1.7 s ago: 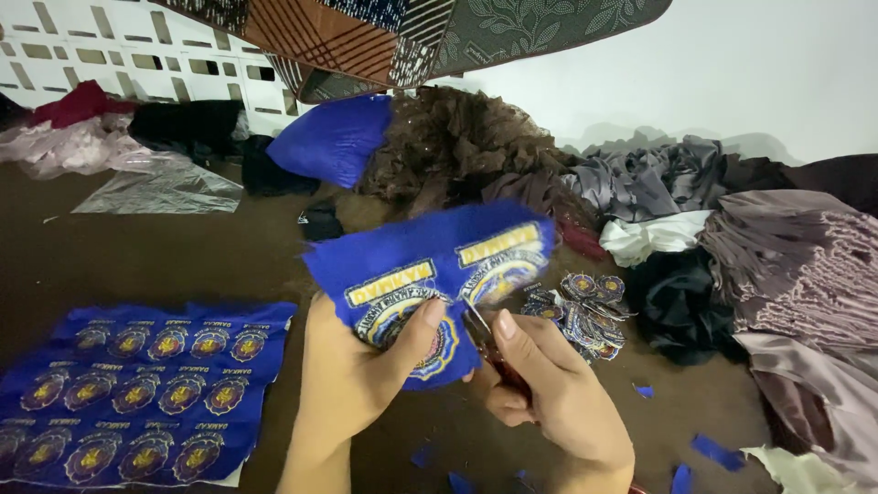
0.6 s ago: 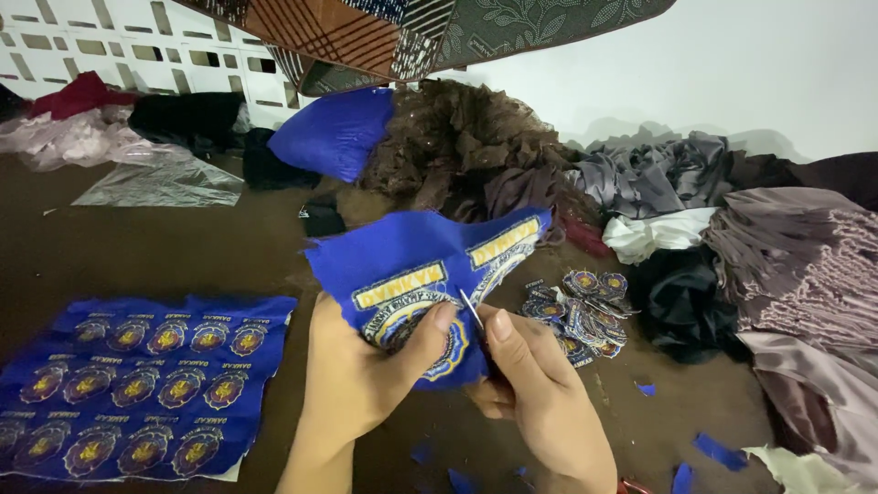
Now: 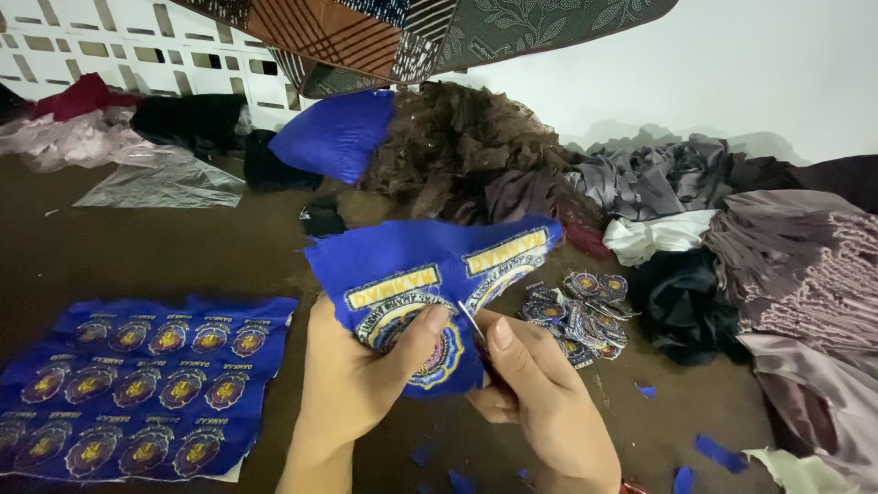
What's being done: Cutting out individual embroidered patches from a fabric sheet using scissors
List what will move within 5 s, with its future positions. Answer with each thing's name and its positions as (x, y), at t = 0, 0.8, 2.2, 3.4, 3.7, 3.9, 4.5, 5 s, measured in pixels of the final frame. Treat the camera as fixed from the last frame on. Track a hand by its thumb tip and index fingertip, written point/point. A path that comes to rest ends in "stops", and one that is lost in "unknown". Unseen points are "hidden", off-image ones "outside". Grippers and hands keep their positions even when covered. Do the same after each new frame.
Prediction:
red-handled thread snips: (479, 335) (474, 335) (485, 317) (494, 298) (499, 297) (476, 318) (484, 362) (487, 361)
blue fabric piece with embroidered patch: (409, 327) (399, 324) (427, 326) (436, 330) (428, 314) (406, 302) (406, 327) (398, 337)
blue fabric piece with embroidered patch: (508, 266) (501, 265) (536, 264) (546, 265) (553, 261) (512, 272) (479, 336) (432, 392)
left hand: (441, 307)/(433, 298) (431, 303)/(420, 281) (467, 318)/(461, 287) (478, 340)/(458, 274) (459, 308)/(454, 274) (429, 276)/(427, 267) (434, 308)/(431, 307) (426, 320)/(414, 326)
right hand: (488, 318)/(499, 375) (485, 321)/(491, 386) (509, 323)/(482, 314) (516, 315)/(491, 315) (515, 295)/(487, 350) (489, 298)/(464, 353) (495, 352)/(447, 370) (503, 352)/(457, 375)

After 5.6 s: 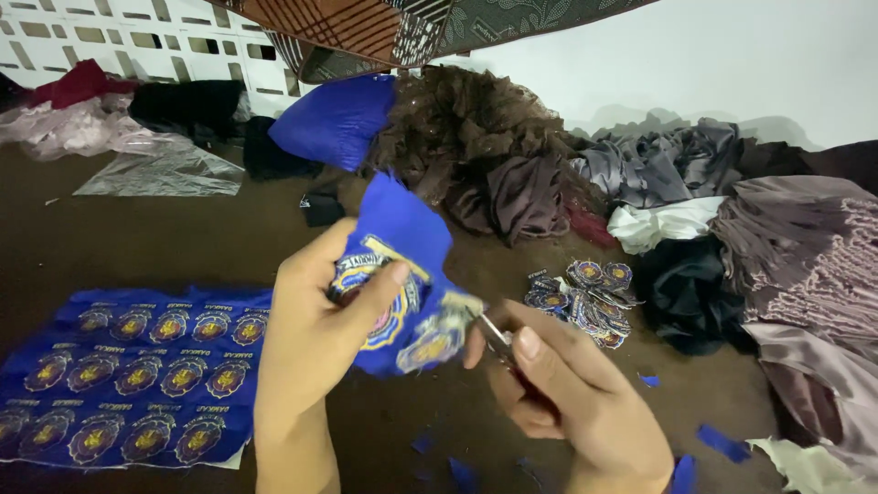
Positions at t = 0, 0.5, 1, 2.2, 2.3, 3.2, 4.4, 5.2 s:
red-handled thread snips: (505, 350) (468, 336) (492, 327) (502, 304) (497, 300) (485, 305) (526, 271) (694, 297)
blue fabric piece with embroidered patch: (380, 285) (372, 287) (407, 316) (430, 352) (426, 358) (388, 337) (421, 286) (570, 235)
blue fabric piece with embroidered patch: (439, 336) (466, 269) (493, 257) (507, 240) (506, 237) (484, 239) (446, 436) (446, 436)
left hand: (405, 264)/(408, 257) (386, 253)/(390, 213) (427, 279)/(408, 286) (442, 316)/(424, 321) (431, 318)/(419, 295) (384, 299)/(404, 251) (438, 263)/(441, 246) (568, 269)/(579, 244)
right hand: (510, 325)/(464, 361) (476, 294)/(432, 337) (500, 296)/(468, 359) (514, 276)/(492, 330) (510, 271)/(490, 329) (496, 259)/(465, 321) (480, 274)/(478, 257) (623, 249)/(629, 274)

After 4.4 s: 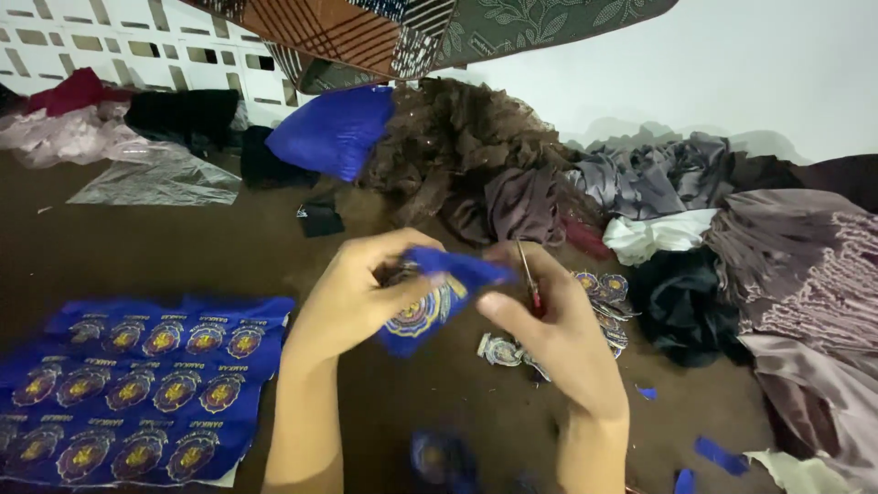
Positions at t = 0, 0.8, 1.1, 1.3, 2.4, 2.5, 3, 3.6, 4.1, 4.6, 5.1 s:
red-handled thread snips: (532, 285) (700, 313) (660, 292) (647, 290) (495, 296) (495, 296) (497, 302) (498, 292) stops
blue fabric piece with embroidered patch: (428, 299) (577, 250) (526, 246) (506, 238) (411, 251) (409, 252) (416, 257) (421, 258) stops
left hand: (445, 277)/(447, 260) (575, 284)/(584, 258) (561, 268)/(552, 265) (542, 259)/(536, 259) (470, 264)/(428, 287) (466, 268)/(426, 264) (479, 269)/(436, 308) (482, 270)/(446, 303) (487, 273)/(459, 287) (488, 261)/(436, 323) (480, 264)/(441, 319)
right hand: (487, 289)/(484, 271) (630, 265)/(636, 289) (592, 257)/(602, 272) (584, 259)/(631, 249) (507, 292)/(459, 328) (507, 297)/(459, 329) (511, 298)/(460, 330) (509, 291)/(473, 332) (509, 294)/(502, 339) (510, 297)/(478, 336) (514, 297)/(479, 350)

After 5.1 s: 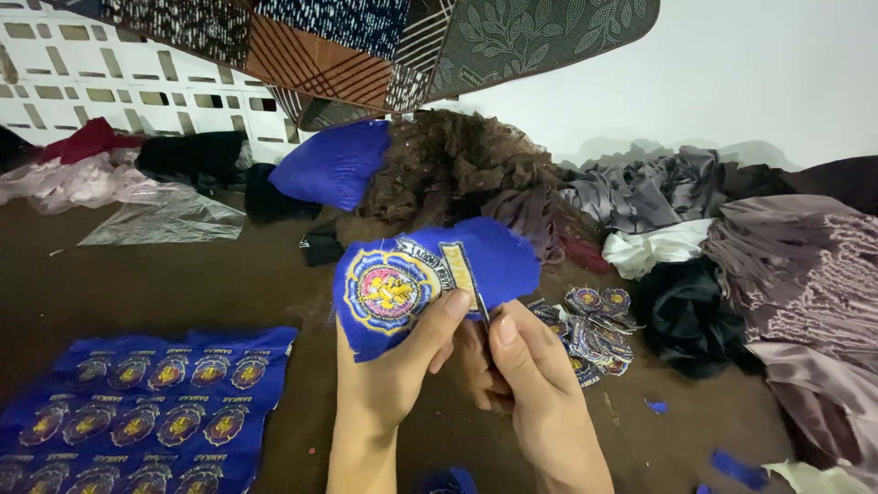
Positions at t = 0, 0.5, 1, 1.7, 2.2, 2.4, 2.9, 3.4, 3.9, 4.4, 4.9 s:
red-handled thread snips: (486, 318) (492, 317) (488, 317) (488, 319) (480, 337) (491, 337) (481, 331) (491, 331) (491, 332) (487, 329) (488, 323)
blue fabric piece with embroidered patch: (405, 288) (412, 289) (411, 289) (414, 291) (400, 284) (387, 279) (393, 284) (409, 293) (410, 295) (405, 301) (406, 305)
left hand: (462, 287)/(426, 345) (475, 289)/(428, 347) (474, 295)/(438, 353) (473, 287)/(436, 348) (456, 275)/(431, 315) (439, 262)/(410, 307) (443, 267)/(420, 319) (467, 288)/(443, 292) (471, 290)/(437, 331) (473, 288)/(451, 312) (472, 295)/(461, 297)
right hand: (498, 318)/(468, 374) (503, 318)/(481, 372) (499, 317)/(466, 370) (503, 318)/(493, 374) (474, 337)/(473, 355) (465, 341)/(463, 358) (483, 338)/(470, 366) (493, 333)/(483, 368) (499, 329)/(485, 374) (490, 336)/(460, 318) (491, 332)/(483, 364)

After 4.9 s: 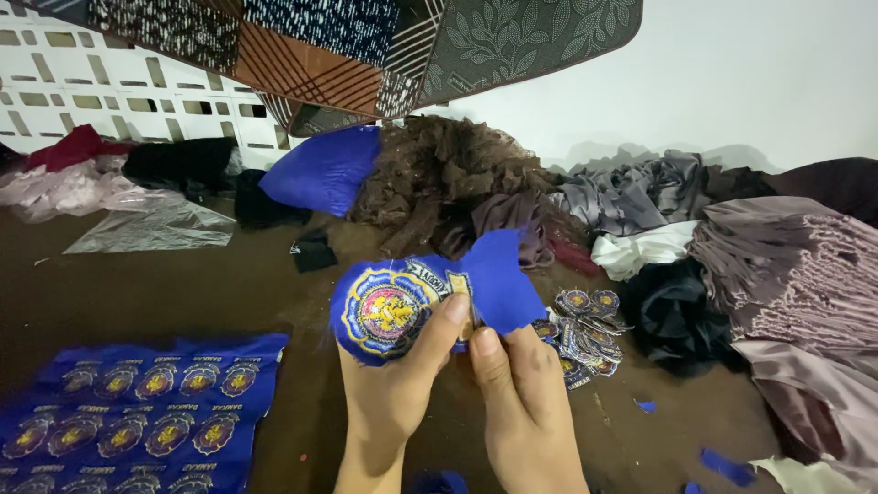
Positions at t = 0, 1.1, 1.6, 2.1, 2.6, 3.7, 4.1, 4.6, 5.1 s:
red-handled thread snips: (476, 325) (488, 319) (495, 314) (504, 316) (500, 322) (505, 322) (504, 320) (498, 320) (493, 321)
blue fabric piece with embroidered patch: (395, 309) (412, 307) (419, 308) (429, 314) (418, 312) (423, 318) (416, 310) (407, 305) (406, 310)
left hand: (460, 297)/(449, 300) (473, 304)/(466, 313) (481, 301)/(473, 308) (496, 311)/(477, 325) (479, 297)/(463, 306) (491, 308)/(467, 314) (484, 307)/(459, 310) (475, 303)/(456, 309) (475, 308)/(447, 317)
right hand: (479, 334)/(472, 365) (496, 332)/(503, 399) (504, 339)/(503, 383) (514, 337)/(509, 305) (514, 333)/(502, 320) (522, 327)/(509, 375) (515, 321)/(522, 378) (507, 319)/(497, 370) (501, 321)/(505, 373)

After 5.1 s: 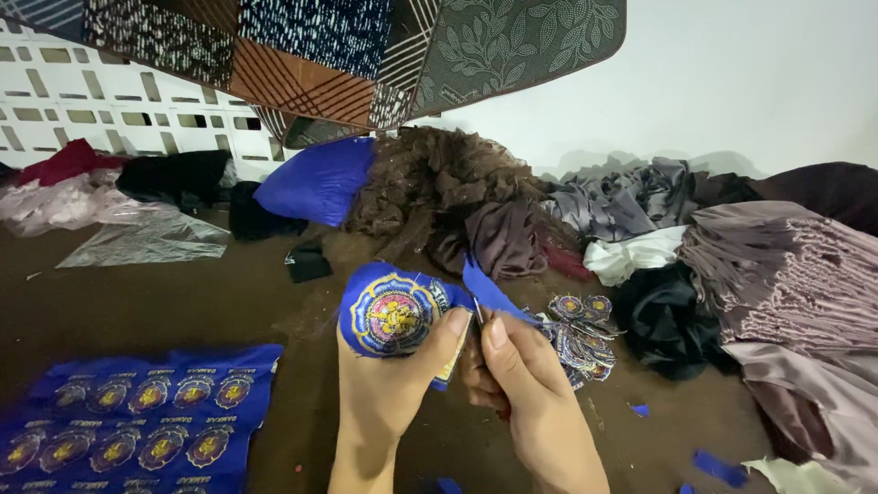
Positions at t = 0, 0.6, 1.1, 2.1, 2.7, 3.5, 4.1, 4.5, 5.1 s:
red-handled thread snips: (481, 324) (483, 324) (484, 323) (541, 334) (548, 347) (457, 337) (460, 335) stops
blue fabric piece with embroidered patch: (397, 314) (400, 314) (398, 313) (420, 285) (431, 274) (395, 274) (407, 280) stops
left hand: (464, 311)/(437, 320) (467, 314)/(442, 330) (469, 316)/(443, 325) (461, 316)/(447, 312) (462, 309)/(456, 322) (433, 304)/(417, 340) (439, 306)/(429, 315) (440, 305)/(431, 308) (441, 305)/(435, 295)
right hand: (489, 324)/(494, 374) (490, 326)/(505, 378) (493, 325)/(493, 375) (482, 319)/(485, 327) (479, 323)/(483, 329) (462, 336)/(428, 359) (464, 334)/(441, 361) (468, 329)/(447, 368) (471, 328)/(449, 360)

